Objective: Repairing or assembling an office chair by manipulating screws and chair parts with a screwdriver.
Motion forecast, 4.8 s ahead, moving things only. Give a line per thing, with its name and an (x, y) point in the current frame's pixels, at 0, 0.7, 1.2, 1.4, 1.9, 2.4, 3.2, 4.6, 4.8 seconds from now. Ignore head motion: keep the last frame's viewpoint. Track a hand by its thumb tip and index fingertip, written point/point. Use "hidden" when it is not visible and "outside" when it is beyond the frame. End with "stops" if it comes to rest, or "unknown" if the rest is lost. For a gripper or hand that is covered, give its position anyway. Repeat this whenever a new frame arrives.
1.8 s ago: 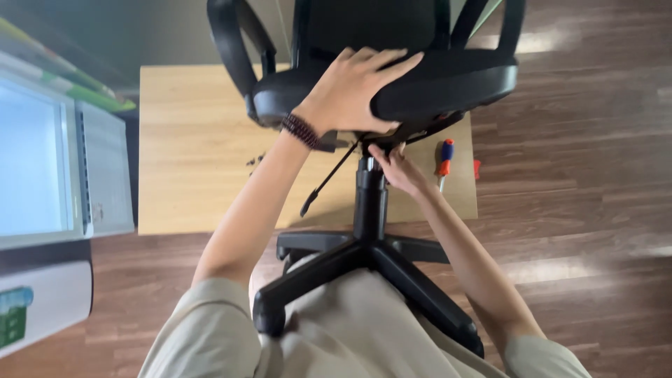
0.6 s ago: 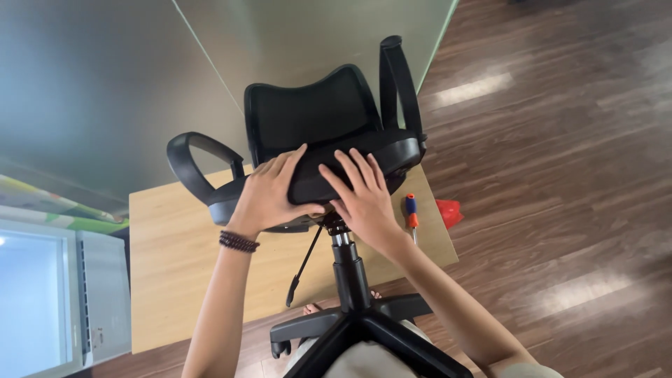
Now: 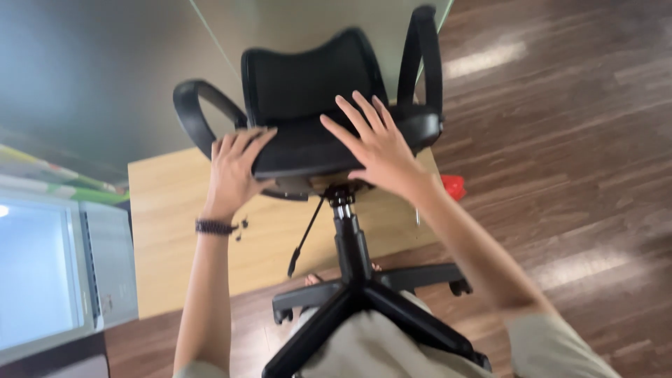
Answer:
black office chair: (336, 178) (321, 179) (308, 176) (305, 182) (308, 186) (302, 173) (303, 174) (302, 180) (300, 178)
left hand: (273, 182)/(271, 129) (274, 188)/(260, 139) (278, 196)/(249, 145) (274, 189)/(244, 139) (271, 180)/(236, 129) (271, 175)/(230, 124) (201, 209)/(187, 205) (251, 217)/(246, 209) (252, 215)/(248, 212)
right hand: (346, 173)/(329, 113) (353, 171)/(312, 136) (354, 171)/(307, 140) (356, 173)/(312, 131) (361, 168)/(316, 126) (353, 166)/(309, 122) (350, 158)/(304, 121) (353, 166)/(313, 133) (350, 166)/(313, 132)

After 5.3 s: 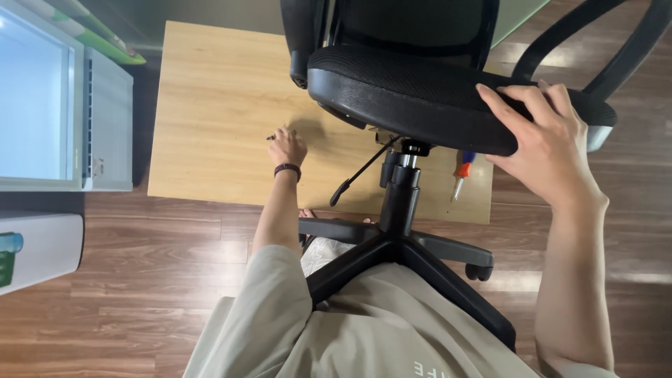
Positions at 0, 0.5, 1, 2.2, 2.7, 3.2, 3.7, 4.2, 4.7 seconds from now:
black office chair: (418, 134) (411, 131) (413, 131) (413, 127) (428, 137) (429, 141) (436, 152) (436, 151) (432, 145)
left hand: (299, 137)/(284, 134) (291, 125)/(282, 115) (290, 122)/(275, 114) (303, 131)/(311, 143) (345, 217)/(340, 229) (328, 177)/(333, 173) (308, 129)/(320, 124) (291, 66)/(312, 79) (281, 43)/(298, 66)
right hand: (483, 148)/(477, 92) (482, 150)/(473, 91) (483, 150)/(474, 91) (481, 144)/(478, 83) (491, 152)/(483, 85) (484, 158)/(467, 100) (482, 159)/(463, 97) (486, 159)/(470, 96) (484, 161)/(495, 86)

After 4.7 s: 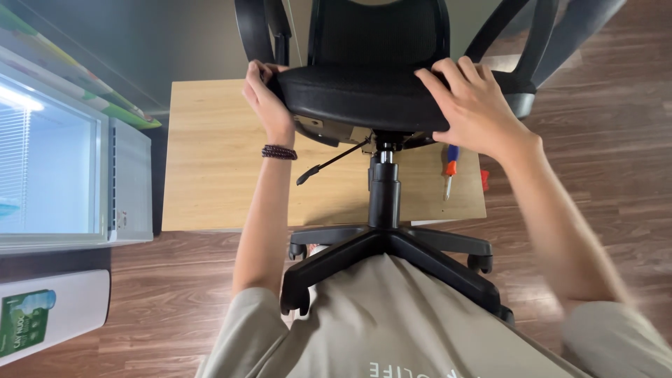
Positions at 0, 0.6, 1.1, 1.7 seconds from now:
left hand: (250, 63)/(267, 81) (264, 72)/(282, 89) (261, 67)/(275, 87) (258, 61)/(277, 80)
right hand: (436, 134)/(424, 67) (422, 140)/(419, 79) (485, 130)/(436, 137) (454, 85)/(414, 101)

